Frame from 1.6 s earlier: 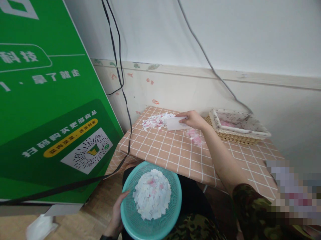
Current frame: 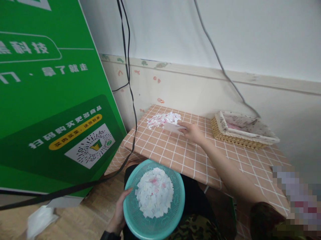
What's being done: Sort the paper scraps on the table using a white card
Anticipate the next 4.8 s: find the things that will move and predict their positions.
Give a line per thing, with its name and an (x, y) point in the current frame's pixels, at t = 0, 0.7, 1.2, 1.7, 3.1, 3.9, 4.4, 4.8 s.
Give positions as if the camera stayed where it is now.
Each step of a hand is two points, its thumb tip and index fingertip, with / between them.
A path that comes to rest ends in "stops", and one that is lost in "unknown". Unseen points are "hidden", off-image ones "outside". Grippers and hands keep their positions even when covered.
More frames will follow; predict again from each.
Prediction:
white card: (173, 128) (175, 128) (174, 131) (174, 135) hidden (191, 115) (184, 112) (188, 117)
right hand: (181, 130)/(176, 125) (184, 130)/(181, 130) (183, 135)/(181, 136) (183, 141)/(183, 142) unknown

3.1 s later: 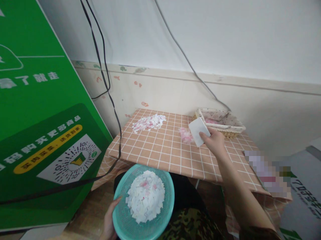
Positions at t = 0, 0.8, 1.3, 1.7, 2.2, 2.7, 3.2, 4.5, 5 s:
white card: hidden (173, 116) (167, 113) (171, 118) (164, 122) (161, 120) (165, 126) (160, 131) (160, 131)

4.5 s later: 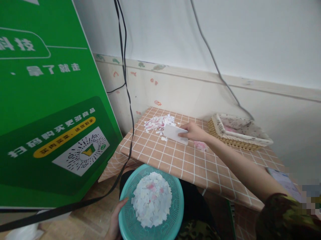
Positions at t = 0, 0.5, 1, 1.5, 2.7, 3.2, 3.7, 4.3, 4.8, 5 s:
white card: (175, 134) (175, 133) (177, 132) (173, 134) (175, 140) (178, 140) (172, 147) (168, 154) (165, 138) (164, 142)
small clump of white paper scraps: (164, 139) (164, 139) (164, 139) (164, 139) (164, 139) (161, 146) (160, 149) (156, 154) (155, 162) (155, 162)
left hand: (129, 199)/(131, 197) (129, 199)/(132, 197) (129, 199)/(131, 197) (129, 199)/(132, 197) (129, 199)/(132, 196) (130, 199)/(133, 195) (129, 193)/(132, 191) (127, 187)/(130, 184) stops
right hand: (181, 134)/(182, 135) (181, 133)/(182, 135) (180, 132)/(180, 132) (178, 134)/(177, 133) (181, 141)/(181, 142) (184, 143)/(182, 144) (180, 151)/(174, 149) (176, 158)/(168, 155) (172, 142)/(171, 144) (172, 146)/(171, 148)

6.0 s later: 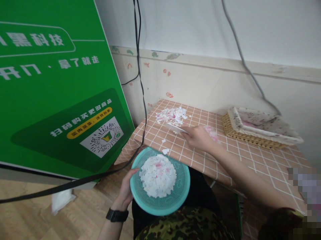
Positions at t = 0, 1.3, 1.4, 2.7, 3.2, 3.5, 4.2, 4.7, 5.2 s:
white card: (176, 128) (192, 147) stops
teal plastic colander of paper scraps: (160, 181) (177, 217) (178, 218) (179, 216) (179, 217) (180, 217) (179, 217) (180, 216) (174, 216)
pinch of pink paper scraps: (159, 164) (178, 201) (178, 199) hidden hidden hidden hidden (191, 207) (218, 140)
left hand: (141, 170)/(143, 170) (150, 195)/(154, 196) (151, 195)/(155, 197) (151, 194)/(158, 193) (152, 193)/(157, 194) (152, 193)/(157, 193) (152, 193)/(157, 193) (151, 192)/(155, 195) (151, 193)/(152, 195)
right hand: (184, 134)/(180, 131) (179, 194)/(177, 190) (175, 193)/(176, 190) unknown

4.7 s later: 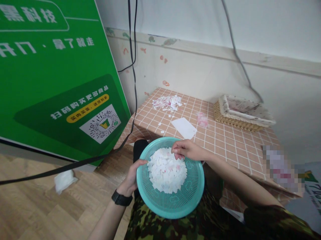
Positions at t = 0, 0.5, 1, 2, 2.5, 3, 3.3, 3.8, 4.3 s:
pinch of pink paper scraps: (177, 155) (201, 118) hidden hidden hidden hidden hidden hidden hidden
right hand: (173, 151)/(174, 155) (202, 114)/(201, 117) unknown

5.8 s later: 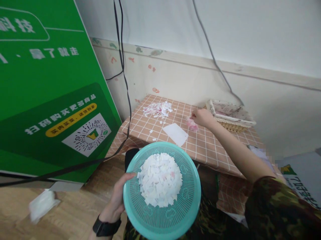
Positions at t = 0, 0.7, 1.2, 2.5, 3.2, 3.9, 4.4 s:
right hand: (194, 117)/(194, 118) (192, 122)/(190, 123) (174, 171)/(175, 171) (174, 166)/(172, 167) (173, 163)/(172, 161) (184, 129)/(182, 127) (195, 120)/(192, 119)

